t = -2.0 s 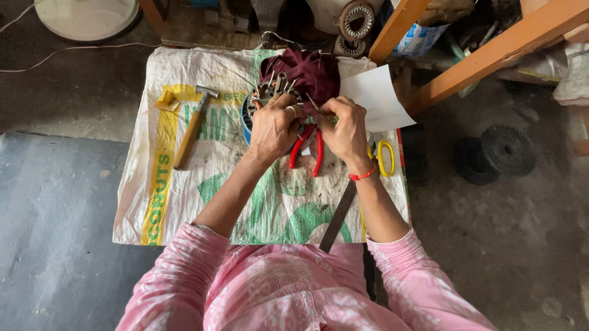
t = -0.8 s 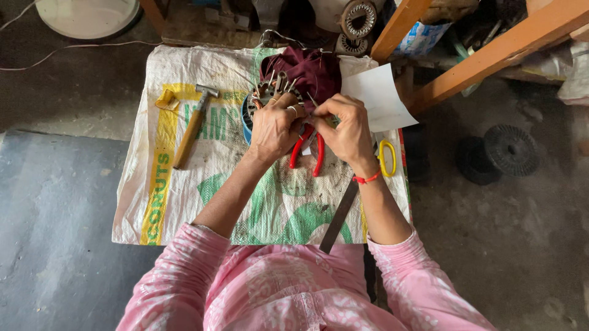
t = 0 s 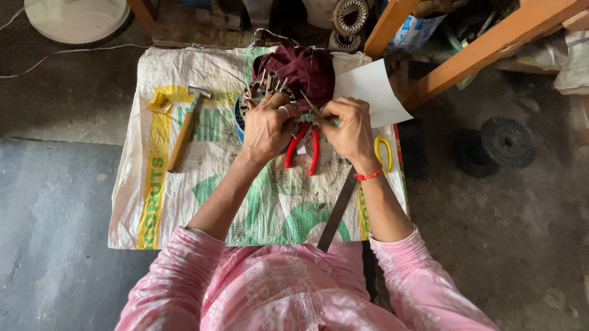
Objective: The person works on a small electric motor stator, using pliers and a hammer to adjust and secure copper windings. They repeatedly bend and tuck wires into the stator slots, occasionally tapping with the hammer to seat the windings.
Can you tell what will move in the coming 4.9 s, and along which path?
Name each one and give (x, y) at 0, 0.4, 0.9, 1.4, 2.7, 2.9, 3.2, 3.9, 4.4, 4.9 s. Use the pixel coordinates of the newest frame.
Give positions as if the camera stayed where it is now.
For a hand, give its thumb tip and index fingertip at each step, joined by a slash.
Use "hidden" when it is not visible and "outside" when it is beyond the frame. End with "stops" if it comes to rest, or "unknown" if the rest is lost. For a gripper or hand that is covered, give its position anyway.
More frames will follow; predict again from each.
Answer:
left hand: (293, 117)/(297, 114) (295, 120)/(296, 97) (286, 182)/(282, 180) (286, 180)/(279, 178) (286, 181)/(279, 179) (285, 181)/(279, 180) (284, 183)/(279, 180) (286, 180)/(279, 178) stops
right hand: (316, 120)/(321, 118) (331, 131)/(347, 99) (320, 134)/(320, 137) (317, 134)/(318, 135) (317, 135)/(320, 137) (316, 134)/(319, 136) (315, 134)/(318, 135) (317, 133)/(320, 134) (316, 132)/(318, 134) (329, 133)/(326, 134)

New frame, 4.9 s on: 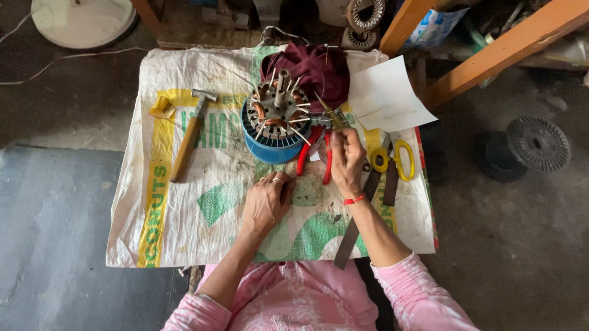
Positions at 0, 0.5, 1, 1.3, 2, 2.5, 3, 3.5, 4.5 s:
short white insulation sleeve: hidden hidden hidden (297, 107) (297, 107) (296, 107) (297, 111) (427, 78) (303, 103)
left hand: (290, 184)/(284, 182) (288, 184)/(282, 182) (287, 183)/(280, 181) (288, 184)/(281, 182) (287, 137)/(281, 123) (302, 138)/(291, 111) (296, 124)/(294, 112) (298, 118)/(292, 112) (296, 119)/(293, 112)
right hand: (336, 134)/(332, 135) (335, 132)/(331, 135) (346, 134)/(347, 130) (349, 120)/(357, 112) (316, 110)/(316, 103) (299, 113)/(306, 112) (304, 111)/(312, 111) (448, 89)/(447, 97) (315, 107)/(315, 101)

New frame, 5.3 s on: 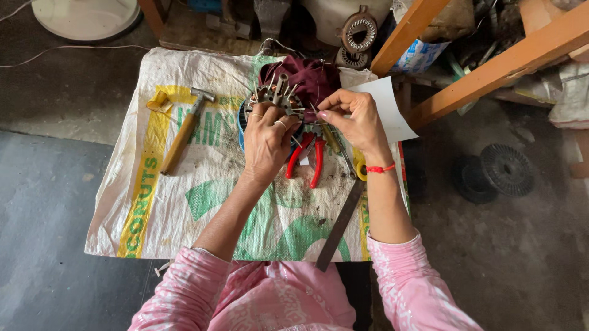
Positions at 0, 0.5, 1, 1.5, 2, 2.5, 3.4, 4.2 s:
right hand: (322, 115)/(321, 110) (317, 130)/(326, 104) (323, 121)/(334, 98) (325, 119)/(319, 113) (314, 121)/(308, 113) (307, 122)/(307, 114) (306, 124)/(308, 115) (313, 117)/(313, 113)

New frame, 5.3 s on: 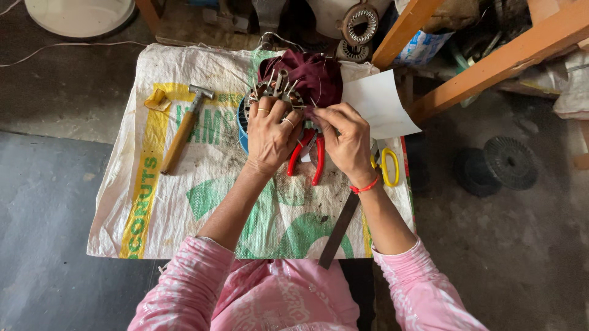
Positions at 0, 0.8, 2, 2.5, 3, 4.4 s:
right hand: (317, 117)/(314, 108) (317, 120)/(321, 121) (313, 124)/(318, 124) (316, 118)/(322, 121) (314, 124)/(319, 128) (324, 125)/(323, 122)

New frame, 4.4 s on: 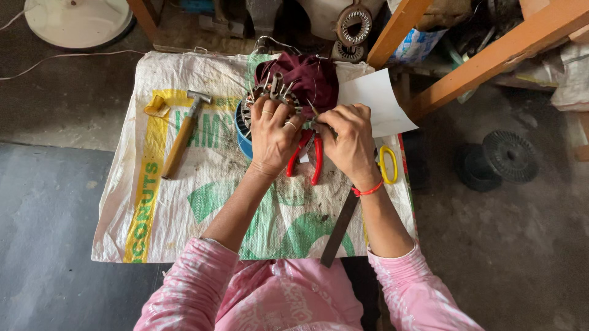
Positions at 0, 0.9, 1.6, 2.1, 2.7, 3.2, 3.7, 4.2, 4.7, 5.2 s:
left hand: (301, 124)/(301, 114) (303, 126)/(300, 119) (303, 128)/(301, 121) (302, 119)/(300, 115) (237, 160)/(234, 164) (240, 162)/(234, 165) (243, 160)/(235, 164) (239, 163)/(233, 166) (293, 142)/(287, 128) (300, 131)/(301, 114)
right hand: (320, 124)/(320, 121) (316, 114)/(319, 116) (322, 114)/(326, 117) (325, 120)/(331, 124) (346, 125)/(324, 138) (333, 128)/(320, 137) (331, 128)/(321, 139) (333, 128)/(319, 137) (327, 123)/(336, 106) (320, 124)/(318, 115)

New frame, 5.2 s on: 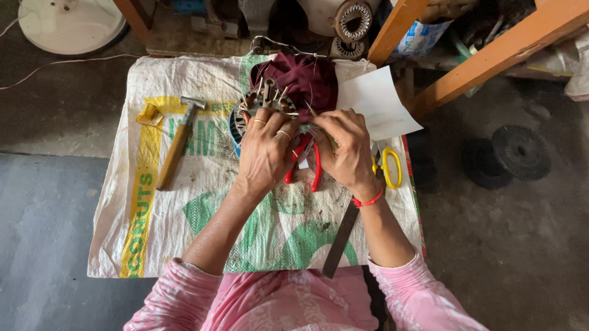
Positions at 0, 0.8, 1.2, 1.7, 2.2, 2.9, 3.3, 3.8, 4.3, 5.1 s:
left hand: (295, 138)/(296, 120) (298, 138)/(297, 126) (302, 138)/(297, 128) (300, 139)/(298, 126) (258, 149)/(249, 145) (275, 164)/(244, 137) (278, 156)/(252, 131) (252, 156)/(250, 120) (253, 151)/(253, 125) (314, 132)/(306, 125)
right hand: (317, 131)/(314, 122) (324, 127)/(320, 123) (312, 123)/(316, 125) (309, 131)/(313, 129) (402, 124)/(385, 129) (324, 138)/(311, 144) (304, 157)/(299, 164) (328, 144)/(319, 146) (320, 128)/(315, 133) (336, 124)/(325, 124)

